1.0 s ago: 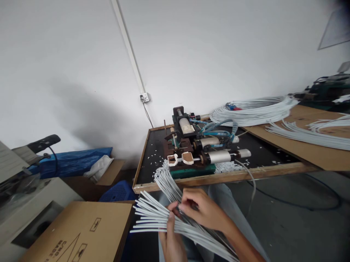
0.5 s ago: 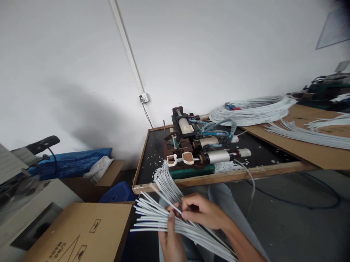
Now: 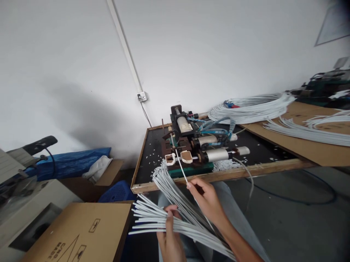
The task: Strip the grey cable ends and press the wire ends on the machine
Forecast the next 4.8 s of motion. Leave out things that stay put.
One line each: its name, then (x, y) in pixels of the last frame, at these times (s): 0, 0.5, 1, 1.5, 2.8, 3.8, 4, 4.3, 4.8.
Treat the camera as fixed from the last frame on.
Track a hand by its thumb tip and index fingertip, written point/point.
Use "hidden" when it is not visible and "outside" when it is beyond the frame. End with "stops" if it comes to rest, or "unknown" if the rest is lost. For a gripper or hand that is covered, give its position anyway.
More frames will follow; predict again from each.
single grey cable: hidden hidden hidden hidden (181, 216) (188, 180) (187, 178) stops
right hand: (188, 182)/(191, 192) (186, 179)/(190, 190) (186, 179)/(189, 190) (186, 179)/(190, 190) (185, 217)/(192, 218) (188, 177)/(190, 188) (187, 176)/(189, 187) stops

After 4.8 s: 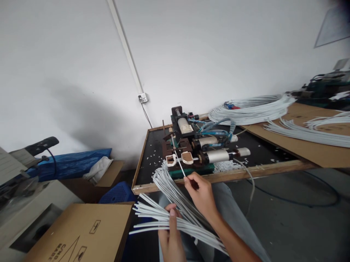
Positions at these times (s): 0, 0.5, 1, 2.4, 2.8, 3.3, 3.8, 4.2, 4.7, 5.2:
single grey cable: (186, 179) (185, 179) (178, 195) hidden hidden hidden hidden hidden hidden hidden
single grey cable: hidden hidden hidden (188, 182) (188, 183) (187, 182) (188, 184) (178, 193) hidden hidden
single grey cable: hidden hidden hidden hidden hidden hidden hidden hidden (187, 193) (188, 181)
left hand: (171, 209)/(172, 205) (171, 209)/(172, 205) (173, 210)/(172, 205) (174, 209)/(175, 210) (175, 209)/(176, 211) (174, 209)/(175, 211) stops
right hand: (186, 177)/(189, 187) (185, 177)/(188, 187) (178, 192)/(182, 203) (187, 181)/(191, 192) (188, 182)/(190, 192) (187, 181)/(191, 192) (188, 183)/(191, 193) (178, 192)/(184, 202) (187, 191)/(193, 202) (188, 179)/(193, 190)

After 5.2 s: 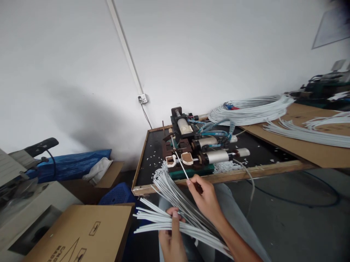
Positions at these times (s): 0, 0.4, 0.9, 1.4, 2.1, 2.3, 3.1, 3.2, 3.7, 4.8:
single grey cable: hidden hidden hidden hidden (184, 217) (183, 210) (187, 181) (187, 181) (187, 181) hidden
right hand: (188, 180)/(193, 191) (187, 178)/(192, 188) (185, 178)/(190, 188) (188, 181)/(193, 191) (185, 216)/(189, 221) (184, 208)/(188, 216) (187, 180)/(191, 190) (187, 180)/(191, 190) (186, 179)/(190, 189) (183, 213)/(190, 219)

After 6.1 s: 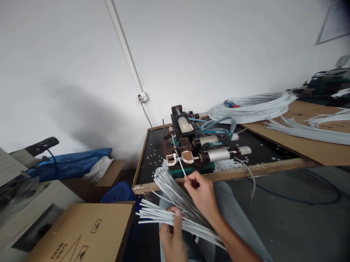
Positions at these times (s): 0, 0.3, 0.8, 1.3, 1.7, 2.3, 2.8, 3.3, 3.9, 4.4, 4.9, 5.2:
single grey cable: (186, 178) (186, 177) (184, 177) (176, 190) hidden hidden hidden hidden hidden hidden hidden hidden
single grey cable: hidden hidden hidden hidden hidden (186, 186) (187, 180) (187, 179) (187, 180) (186, 192) hidden hidden
right hand: (187, 177)/(190, 187) (186, 177)/(190, 186) (185, 177)/(187, 186) (179, 188)/(182, 194) (187, 215)/(191, 220) (187, 186)/(189, 195) (187, 179)/(191, 189) (187, 178)/(191, 189) (187, 179)/(191, 189) (186, 188)/(190, 200) (185, 212)/(187, 219) (185, 204)/(188, 214)

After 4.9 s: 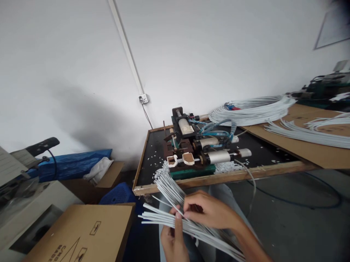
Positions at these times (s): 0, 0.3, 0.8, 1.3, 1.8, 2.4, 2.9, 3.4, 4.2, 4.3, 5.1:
single grey cable: (184, 215) (184, 209) (188, 176) (187, 177) (186, 176) (186, 176) (185, 176) (190, 180) hidden hidden hidden
single grey cable: hidden hidden hidden hidden hidden hidden hidden hidden (185, 216) (185, 207) (189, 185)
right hand: (186, 214)/(187, 221) (185, 206)/(189, 216) (189, 176)/(191, 186) (187, 175)/(188, 185) (186, 175)/(188, 185) (187, 175)/(188, 185) (185, 175)/(188, 186) (189, 178)/(192, 189) (187, 214)/(189, 222) (185, 206)/(187, 212) (189, 184)/(191, 193)

